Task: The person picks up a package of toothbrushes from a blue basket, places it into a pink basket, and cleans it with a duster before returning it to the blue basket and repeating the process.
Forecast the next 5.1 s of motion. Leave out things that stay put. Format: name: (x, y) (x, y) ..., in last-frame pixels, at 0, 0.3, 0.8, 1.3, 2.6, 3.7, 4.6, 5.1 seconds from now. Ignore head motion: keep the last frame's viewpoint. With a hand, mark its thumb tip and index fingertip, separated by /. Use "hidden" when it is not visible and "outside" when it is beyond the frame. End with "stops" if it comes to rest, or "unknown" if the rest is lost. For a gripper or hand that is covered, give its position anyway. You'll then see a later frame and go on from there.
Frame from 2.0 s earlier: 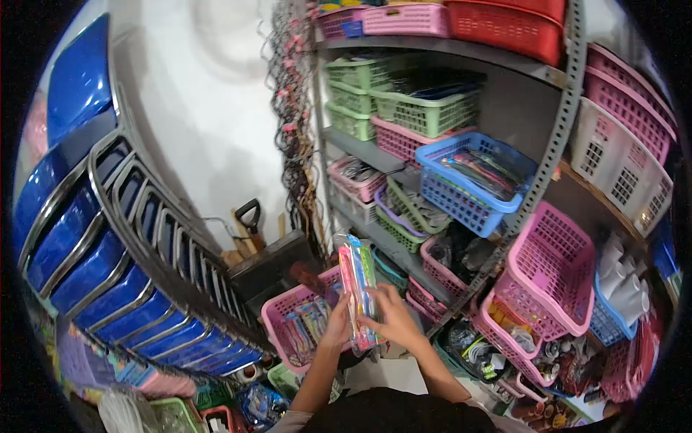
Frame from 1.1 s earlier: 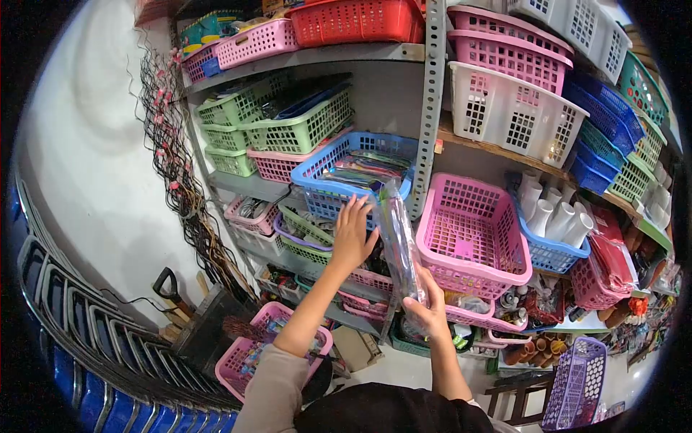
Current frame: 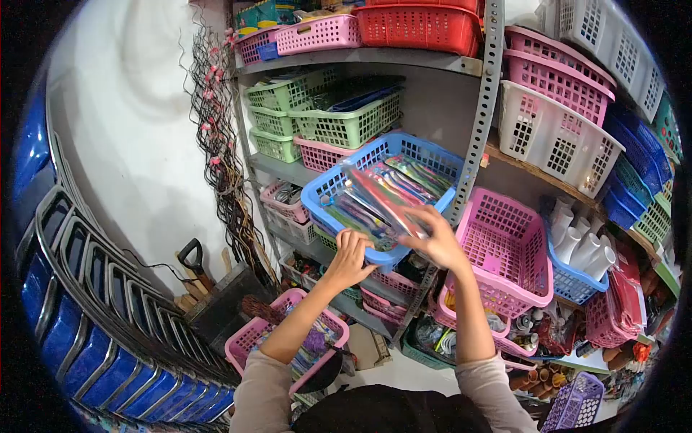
blue plastic basket: (384, 197) (383, 195) (383, 196) (391, 183) (407, 182) stops
brown and purple duster: (272, 316) (272, 316) (272, 316) (272, 316) (272, 316) (267, 311) (277, 356) (280, 364)
toothbrush package: (381, 202) (355, 217) (350, 215) (385, 191) hidden hidden hidden hidden
toothbrush package: hidden hidden hidden hidden (276, 348) (279, 349) (246, 329) (244, 322)
left hand: (377, 264)/(370, 244) (375, 264)/(368, 244) (378, 260)/(370, 240) (394, 229)/(397, 209) (319, 353)/(309, 342) (291, 360)/(285, 358) (244, 351)/(255, 343) (236, 345)/(252, 334)
right hand: (403, 243)/(404, 211) (366, 235)/(365, 214) (357, 228)/(357, 225) (383, 241)/(403, 208) (318, 344)/(316, 329) (325, 344)/(325, 331) (347, 328)/(343, 317) (347, 328)/(344, 318)

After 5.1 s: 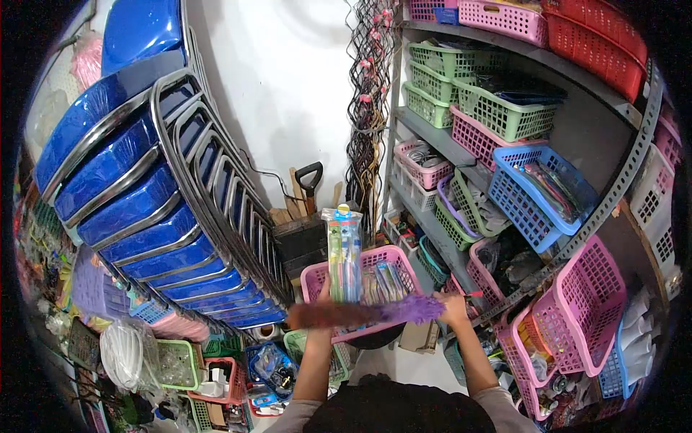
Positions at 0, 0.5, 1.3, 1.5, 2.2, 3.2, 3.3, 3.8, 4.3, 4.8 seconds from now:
brown and purple duster: (370, 313) (396, 244) (382, 286) (370, 305) (377, 315) (409, 267) (397, 274) (381, 330) (389, 304) (358, 298)
toothbrush package: (344, 258) (359, 277) (359, 260) (354, 260) (338, 270) (366, 295) (366, 290) (372, 275) (367, 278) (344, 293)
left hand: (325, 276)/(346, 273) (337, 276)/(359, 272) (331, 277)/(350, 274) (334, 277)/(353, 272) (338, 286)/(346, 281) (352, 283)/(369, 281) (356, 283)/(372, 281) (361, 283)/(374, 282) (354, 282)/(367, 279) (330, 296)/(344, 293)
right hand: (433, 306)/(435, 295) (445, 297)/(449, 287) (447, 297)/(450, 288) (439, 303)/(441, 296) (441, 309)/(444, 300) (447, 316)/(452, 309) (449, 317)/(453, 312) (448, 321)/(449, 315) (448, 317)/(450, 309) (408, 328)/(407, 317)

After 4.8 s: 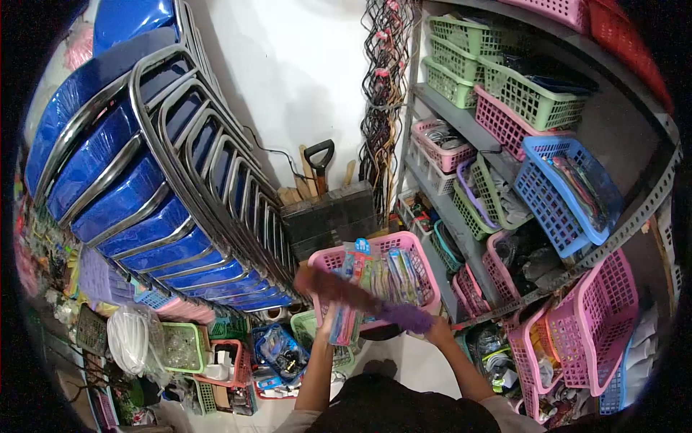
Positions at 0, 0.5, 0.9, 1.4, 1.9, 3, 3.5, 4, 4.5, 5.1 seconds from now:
blue plastic basket: (568, 194) (568, 194) (568, 194) (568, 194) (568, 194) (549, 195) (540, 200) (539, 199) (556, 189) (570, 186)
brown and purple duster: (368, 302) (380, 258) (389, 254) stops
toothbrush package: (353, 288) (353, 296) (391, 284) (457, 259) (558, 288) (589, 300) (555, 196) (546, 194) (578, 192) (578, 192)
right hand: (419, 326)/(419, 314) (392, 306)/(400, 304) (400, 291)/(412, 280) (455, 292)/(476, 263) (536, 324)/(558, 303) (579, 336)/(587, 314) (559, 223)/(570, 197) (539, 225)/(546, 208) (553, 232)/(568, 211) (568, 223)/(587, 201)

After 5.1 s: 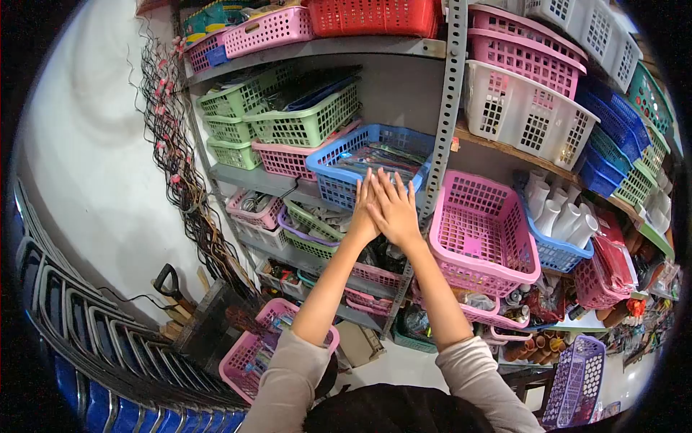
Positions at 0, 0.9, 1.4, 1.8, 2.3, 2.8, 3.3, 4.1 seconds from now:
brown and purple duster: (257, 329) (257, 329) (257, 329) (254, 336) (256, 326) (242, 362) (226, 339) (222, 320)
toothbrush package: hidden (264, 383) (264, 383) (261, 382) (249, 373) (222, 361) (218, 364) (216, 365)
left hand: (393, 205)/(388, 176) (299, 366)/(297, 362) (286, 389)/(275, 391) (283, 389)/(275, 392) (260, 387)/(249, 381) (218, 390)/(228, 380) (208, 390)/(215, 377) (210, 395)/(215, 381)
right hand: (369, 206)/(375, 177) (299, 360)/(302, 344) (307, 361)/(306, 346) (307, 362)/(308, 347) (310, 352)/(310, 344) (323, 333)/(315, 324) (309, 332)/(304, 319) (309, 331)/(306, 320)

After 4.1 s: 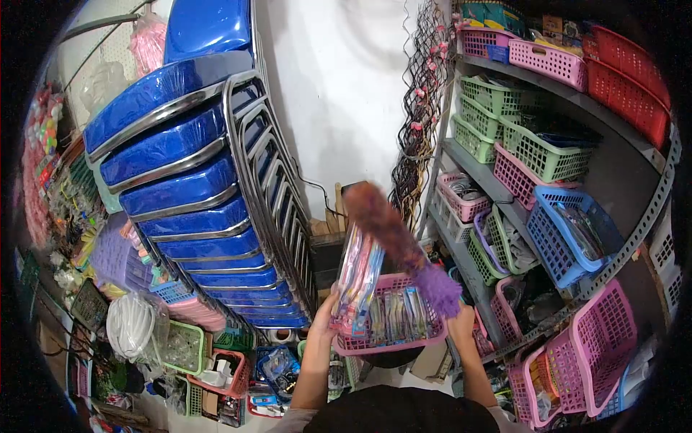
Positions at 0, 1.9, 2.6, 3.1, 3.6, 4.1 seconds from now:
brown and purple duster: (404, 250) (361, 319) (355, 326) (361, 336) (358, 344) (388, 288)
toothbrush package: (358, 276) (332, 277) (337, 284) (340, 282) (335, 289) (347, 324)
left hand: (334, 290)/(347, 285) (328, 301)/(337, 295) (316, 297)/(335, 294) (321, 300)/(331, 296) (320, 305)/(332, 302) (334, 322)/(342, 321)
right hand: (445, 312)/(450, 302) (428, 332)/(434, 325) (428, 335)/(430, 326) (429, 336)/(427, 325) (418, 346)/(422, 337) (397, 336)/(402, 334)

